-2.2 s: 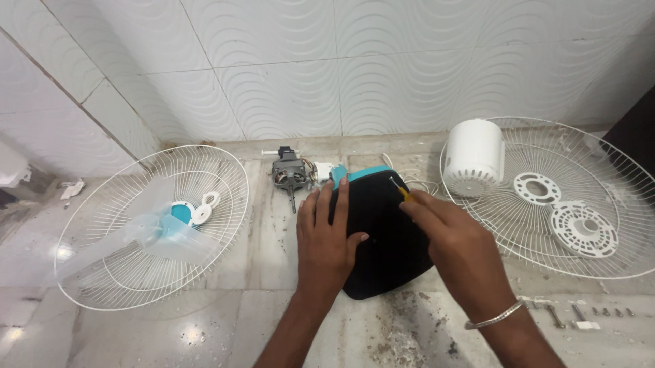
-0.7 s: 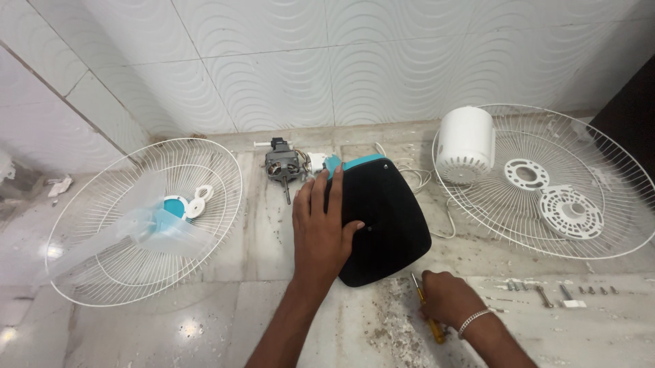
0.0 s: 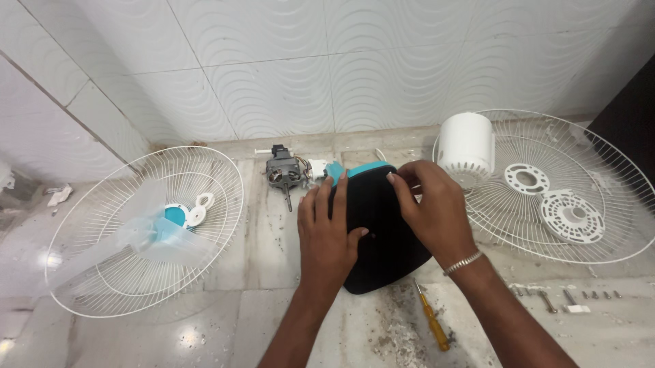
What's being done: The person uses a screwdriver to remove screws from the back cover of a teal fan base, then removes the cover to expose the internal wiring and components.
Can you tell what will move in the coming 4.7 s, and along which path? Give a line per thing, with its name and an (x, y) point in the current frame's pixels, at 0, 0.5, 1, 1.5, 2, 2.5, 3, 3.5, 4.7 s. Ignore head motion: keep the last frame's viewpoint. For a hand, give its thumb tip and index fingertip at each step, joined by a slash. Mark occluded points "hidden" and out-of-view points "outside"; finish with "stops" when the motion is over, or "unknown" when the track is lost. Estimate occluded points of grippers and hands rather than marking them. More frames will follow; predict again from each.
small silver screw: (389, 174) (396, 178) (403, 182) (410, 185) (494, 247) hidden hidden hidden hidden
right hand: (393, 178)/(402, 175) (389, 171)/(399, 172) (392, 179)/(397, 175) (413, 195)/(416, 183) (499, 261)/(499, 246) (532, 297)/(535, 289) (513, 298)/(514, 295) stops

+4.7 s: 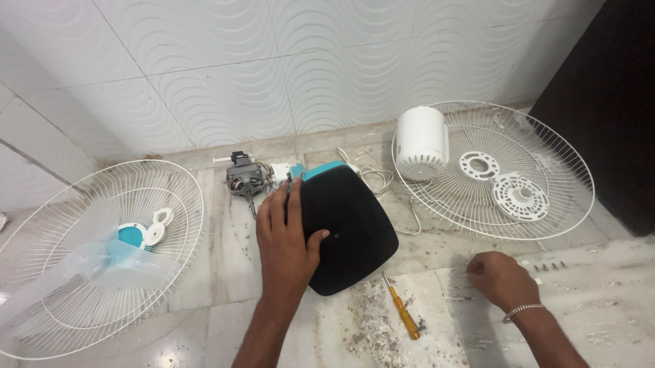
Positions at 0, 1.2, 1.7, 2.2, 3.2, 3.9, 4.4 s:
black base cover: (344, 231) (344, 231) (348, 226) (334, 225) (334, 226) (356, 226) (376, 245)
left hand: (326, 232)/(296, 181) (326, 233)/(297, 182) (325, 232)/(289, 183) (296, 223)/(275, 213) (292, 225)/(280, 229) (302, 223)/(293, 229) (296, 222)/(326, 233)
right hand: (476, 278)/(473, 273) (450, 256)/(459, 257) (383, 234)/(397, 206) (373, 248)/(384, 217) (373, 242)/(381, 219) (411, 222)/(409, 210) (415, 285)/(401, 269)

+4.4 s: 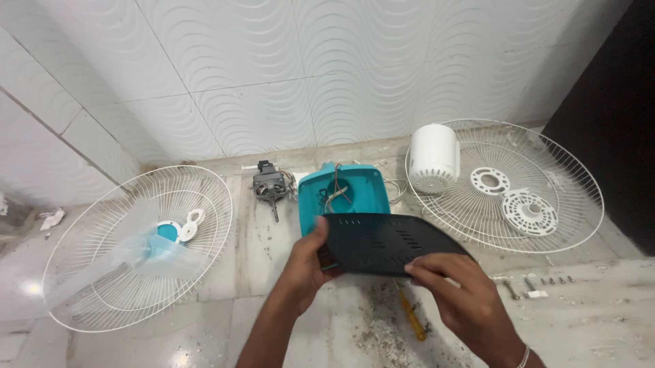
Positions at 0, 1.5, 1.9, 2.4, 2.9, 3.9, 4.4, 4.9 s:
black base cover: (391, 245) (547, 187) (535, 173) (518, 166) stops
teal fan base: (344, 208) (344, 208) (353, 215) (349, 216) stops
left hand: (318, 221)/(344, 235) (317, 217)/(290, 193) (330, 223)/(299, 189) (335, 229)/(302, 195) (331, 236)/(295, 197) (326, 255)/(304, 226) (326, 256)/(310, 220) (315, 258)/(293, 226)
right hand: (425, 284)/(413, 267) (579, 214)/(575, 212) (559, 187)/(559, 190) (564, 180)/(568, 177) (477, 232)/(484, 208) (414, 262)/(413, 246) (407, 269)/(405, 261) (403, 293)/(405, 273)

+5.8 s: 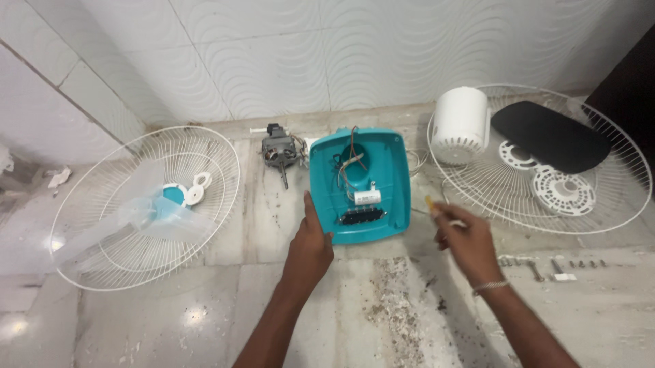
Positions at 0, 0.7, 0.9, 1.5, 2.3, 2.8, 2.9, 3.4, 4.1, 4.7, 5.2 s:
yellow-handled screwdriver: (434, 210) (392, 216) (384, 237) (380, 232) (397, 241) (382, 246) (381, 247) (379, 245) (366, 236) stops
left hand: (330, 234)/(304, 192) (327, 238)/(320, 208) (328, 237)/(321, 212) (335, 234)/(323, 206) stops
right hand: (435, 213)/(432, 208) (394, 228)/(398, 209) (383, 246)/(386, 233) (384, 241)/(384, 227) (394, 245)/(398, 235) (379, 251)/(382, 238) (377, 252)/(380, 239) (376, 249)/(378, 236) (369, 249)/(369, 234) (371, 248)/(378, 251) (370, 247)/(375, 246)

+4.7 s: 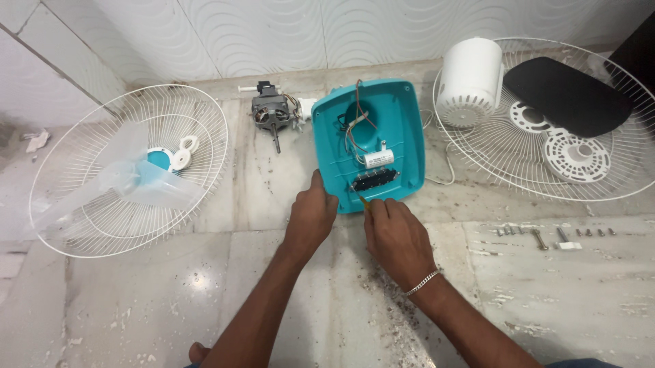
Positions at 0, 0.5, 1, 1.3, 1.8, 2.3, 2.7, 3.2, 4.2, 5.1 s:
left hand: (332, 197)/(316, 172) (330, 196)/(316, 169) (330, 197)/(316, 169) (326, 201)/(312, 168) (311, 190)/(298, 171) (330, 191)/(319, 160) (330, 194)/(319, 164) (329, 194)/(320, 162) (333, 190)/(318, 157) (329, 194)/(318, 160)

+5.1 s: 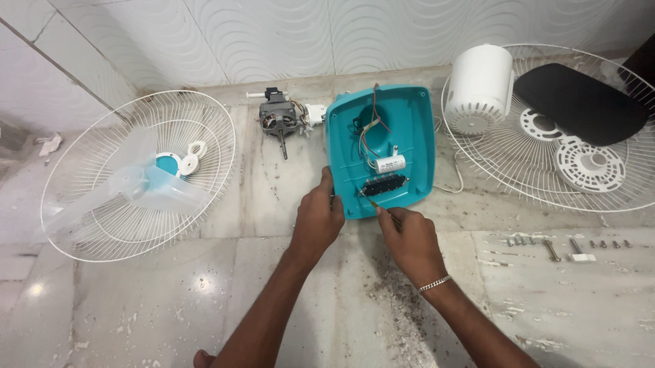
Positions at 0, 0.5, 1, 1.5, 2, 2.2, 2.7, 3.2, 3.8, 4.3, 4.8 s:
left hand: (336, 200)/(325, 166) (335, 199)/(323, 167) (337, 199)/(325, 169) (347, 190)/(315, 143) (330, 200)/(322, 148) (330, 200)/(324, 145) (331, 195)/(323, 143) (335, 195)/(323, 145) stops
right hand: (380, 211)/(384, 222) (375, 218)/(384, 224) (385, 216)/(377, 224) (383, 215)/(376, 224) (375, 212)/(370, 227) (373, 215)/(373, 217) (375, 210)/(376, 218) (380, 215)/(369, 224) (375, 218)/(378, 211) (376, 211)/(379, 222) (377, 213)/(370, 226)

